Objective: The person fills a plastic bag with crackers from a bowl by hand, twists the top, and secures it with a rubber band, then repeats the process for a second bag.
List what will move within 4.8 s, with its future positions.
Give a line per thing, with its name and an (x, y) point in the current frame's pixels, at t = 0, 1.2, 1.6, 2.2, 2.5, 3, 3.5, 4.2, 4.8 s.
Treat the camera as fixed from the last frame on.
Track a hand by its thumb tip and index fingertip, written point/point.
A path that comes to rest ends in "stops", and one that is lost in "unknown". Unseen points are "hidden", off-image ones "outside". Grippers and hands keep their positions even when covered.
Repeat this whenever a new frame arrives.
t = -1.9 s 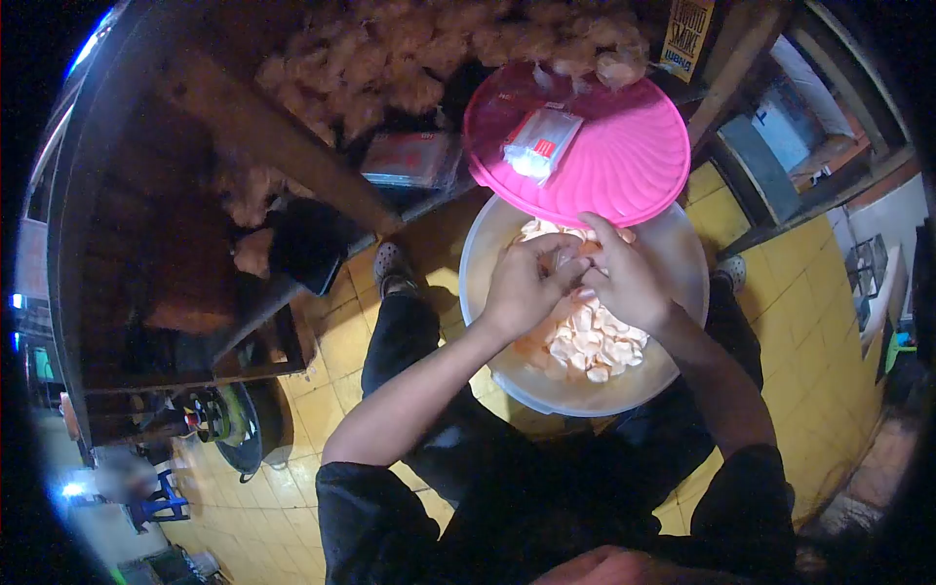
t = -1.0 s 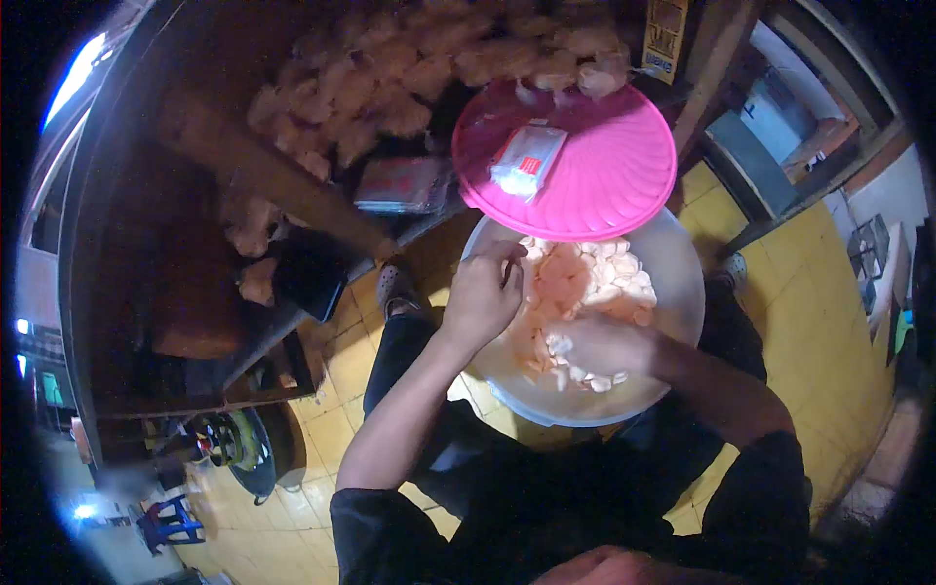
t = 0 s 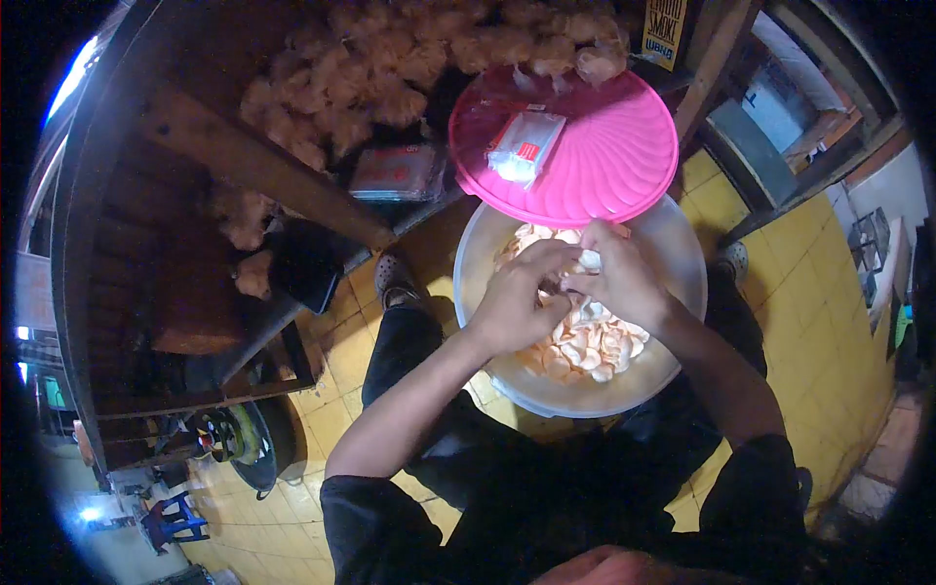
clear plastic bag: (560, 300) (547, 316) (512, 307) (530, 304) (550, 298) (553, 292) (552, 290) (547, 283) (650, 227)
handful of crackers: hidden hidden hidden (577, 291) (557, 270) hidden hidden hidden hidden
left hand: (563, 287)/(581, 257) (553, 274)/(556, 246) (490, 263)/(503, 255) (515, 272)/(525, 247) (559, 278)/(555, 255) (550, 263)/(556, 251) (535, 252)/(539, 237) (554, 260)/(566, 251) (583, 283)/(549, 235)
right hand: (569, 275)/(580, 243) (567, 301)/(551, 246) (568, 345)/(565, 332) (585, 308)/(566, 293) (580, 313)/(552, 245) (578, 262)/(579, 242) (558, 276)/(550, 250) (639, 169)/(622, 158) (658, 155)/(630, 178)

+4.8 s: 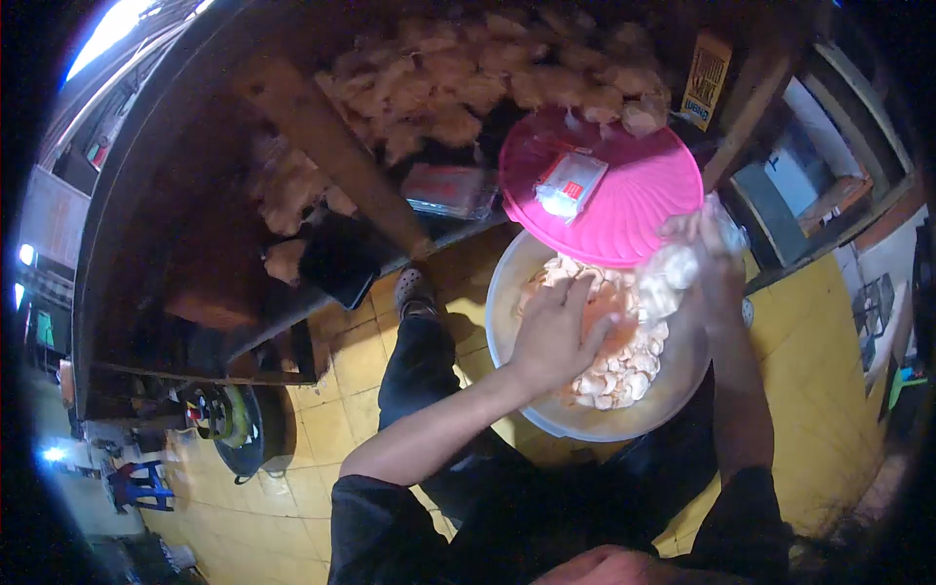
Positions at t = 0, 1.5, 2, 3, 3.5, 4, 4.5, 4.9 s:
clear plastic bag: (676, 269) (599, 313) (610, 318) (617, 325) (620, 304) (609, 298) (612, 311) (601, 316)
left hand: (611, 313)/(585, 267) (586, 297)/(571, 305) (610, 309)/(598, 304) (608, 294)/(607, 280) (613, 288)/(613, 277) (606, 300)/(608, 283) (600, 309)/(597, 294) (593, 293)/(590, 277)
right hand: (690, 208)/(663, 225) (602, 305)/(598, 295) (612, 269)/(608, 266) (618, 291)/(605, 283) (627, 277)/(627, 267) (617, 292)/(612, 275) (623, 307)/(619, 301) (619, 298)/(614, 282)

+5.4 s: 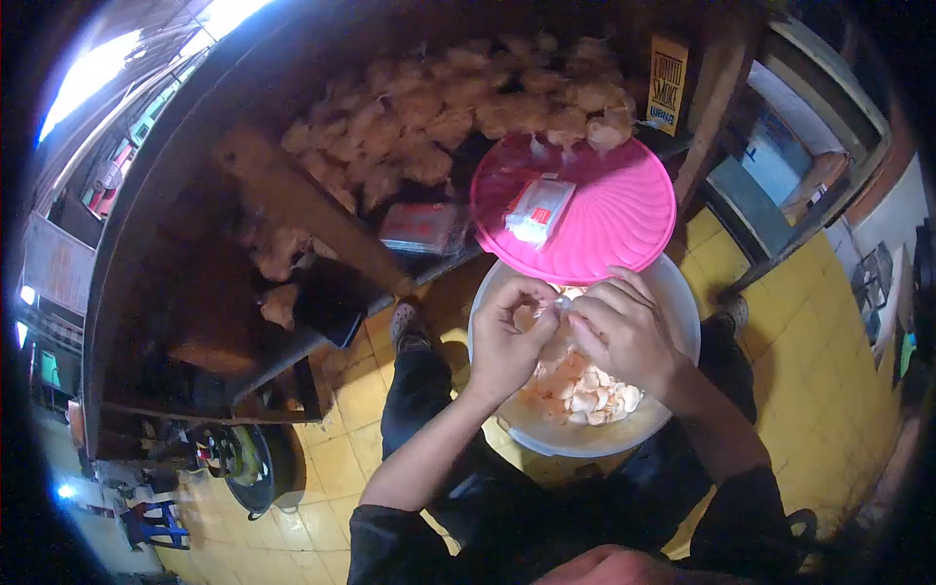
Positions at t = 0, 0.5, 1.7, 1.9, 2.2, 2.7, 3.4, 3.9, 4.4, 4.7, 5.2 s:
clear plastic bag: (560, 333) (584, 344) hidden hidden hidden hidden hidden hidden hidden hidden hidden
clear plastic bag: hidden hidden hidden hidden (569, 260) (579, 246) (549, 299) (516, 266) (550, 328) (524, 347) (523, 355)
red-labelled pack of plastic bags: (538, 211) (538, 211) (545, 212) (557, 228) stops
left hand: (554, 306)/(553, 295) (582, 325)/(587, 306) (514, 226)/(518, 212) (540, 245)/(545, 234) (551, 259)/(554, 248) (533, 251)/(538, 233) (512, 269)/(499, 242) (572, 332)/(551, 313) (536, 312)/(533, 311) (513, 322)/(507, 302) (505, 328)/(514, 324)
right hand: (576, 322)/(578, 312) (592, 313)/(595, 317) (572, 288)/(575, 274) (580, 268)/(581, 254) (591, 258)/(591, 256) (615, 237)/(610, 233) (587, 307)/(576, 276) (560, 304)/(557, 290) (557, 327)/(555, 300) (552, 327)/(553, 323) (557, 418)/(552, 412)

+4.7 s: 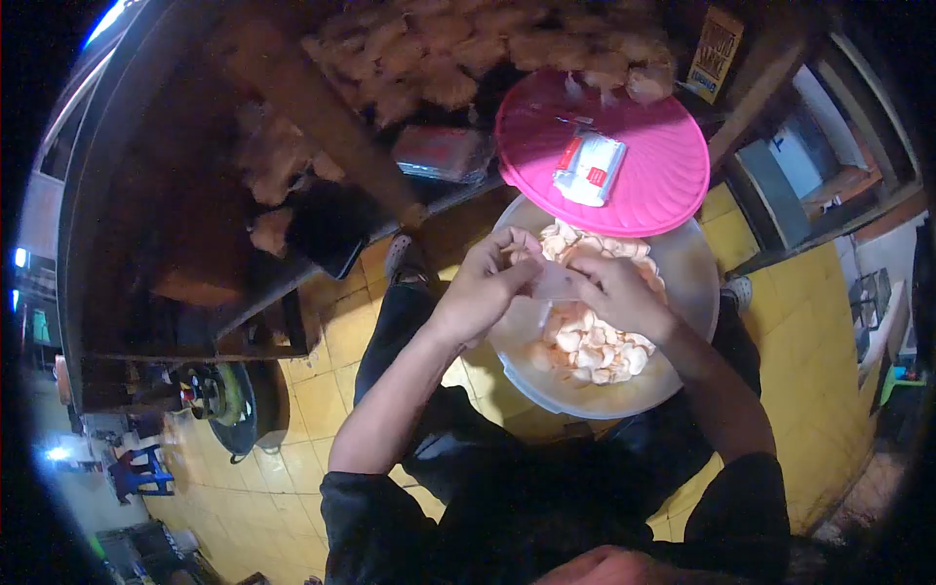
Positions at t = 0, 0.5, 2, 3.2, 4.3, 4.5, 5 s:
clear plastic bag: (546, 292) (545, 302) (581, 290) (576, 310) (583, 286) (588, 291) (583, 295)
left hand: (540, 264)/(535, 240) (528, 270)/(540, 266) (593, 268)/(593, 247) (552, 280)/(571, 276) (582, 289)/(585, 244) (595, 296)/(595, 242) (590, 274)/(600, 259)
right hand: (576, 275)/(576, 271) (560, 372)/(555, 365) (599, 267)/(600, 237) (589, 294)/(596, 279) (609, 257)/(597, 246) (597, 276)/(594, 263) (603, 270)/(593, 264)

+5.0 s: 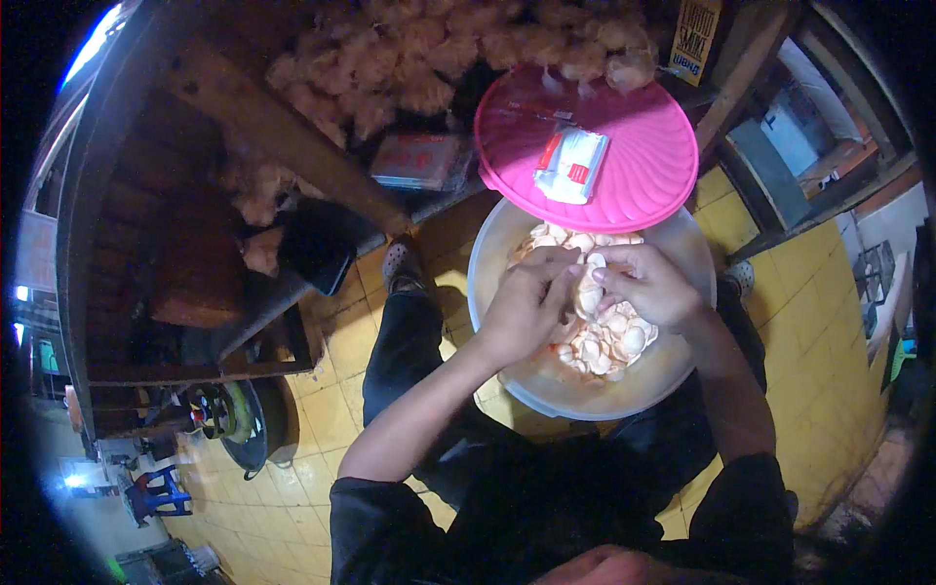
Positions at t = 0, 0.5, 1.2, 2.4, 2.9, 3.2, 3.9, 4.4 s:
clear plastic bag: (570, 297) (557, 284) (557, 302) (533, 290) (581, 307) (574, 301) (582, 322) (583, 306)
handful of crackers: hidden hidden hidden (593, 371) (577, 269) hidden hidden hidden
left hand: (575, 276)/(585, 259) (593, 326)/(609, 272) (564, 261)/(571, 257) (508, 261)/(523, 258) (573, 277)/(574, 254) (558, 287)/(579, 262) (609, 297)/(611, 262) (592, 292)/(597, 293)
right hand: (589, 270)/(580, 264) (590, 281)/(597, 247) (568, 281)/(562, 260) (612, 374)/(617, 367) (584, 281)/(580, 253) (596, 276)/(590, 260) (590, 267)/(578, 254) (605, 253)/(580, 224)

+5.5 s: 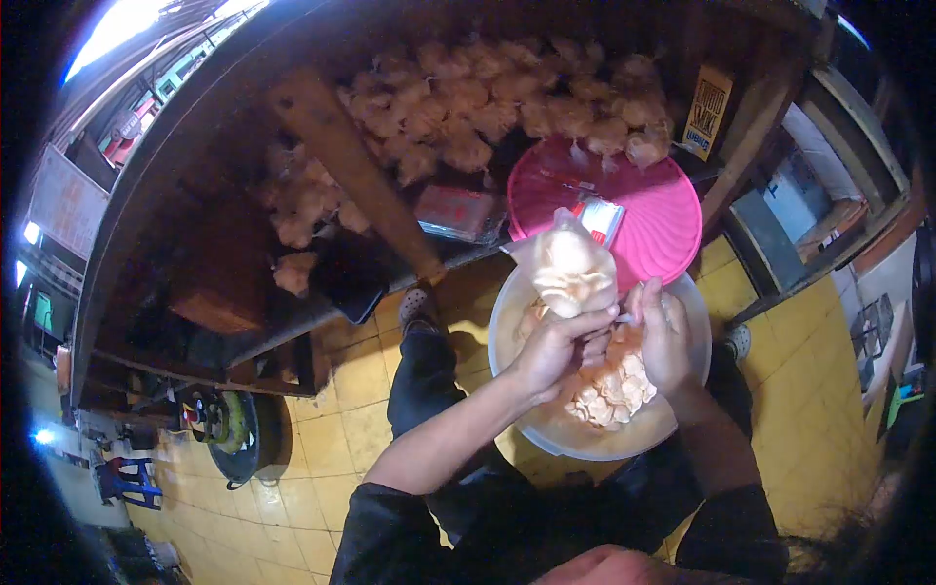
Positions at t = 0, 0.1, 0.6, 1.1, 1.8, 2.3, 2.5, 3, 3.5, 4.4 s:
clear plastic bag: (570, 269) (569, 269) (630, 292) (618, 315) (620, 347) (609, 347) (605, 344) (599, 340) (609, 350) hidden
left hand: (603, 294)/(602, 314) (604, 303)/(600, 325) (599, 330)/(596, 348) (611, 330)/(603, 319) (610, 322)/(611, 313) (605, 333)/(603, 321) (604, 335)/(603, 321) (596, 317)/(587, 310) (611, 326)/(620, 299) (560, 258)/(577, 235)
right hand: (661, 278)/(635, 312) (662, 277)/(646, 313) (613, 338)/(614, 328) (619, 303)/(618, 295) (624, 312)/(624, 303) (614, 320)/(610, 309) (613, 324)/(613, 313) (613, 325)/(611, 310) (623, 312)/(621, 319) (617, 307)/(622, 293)

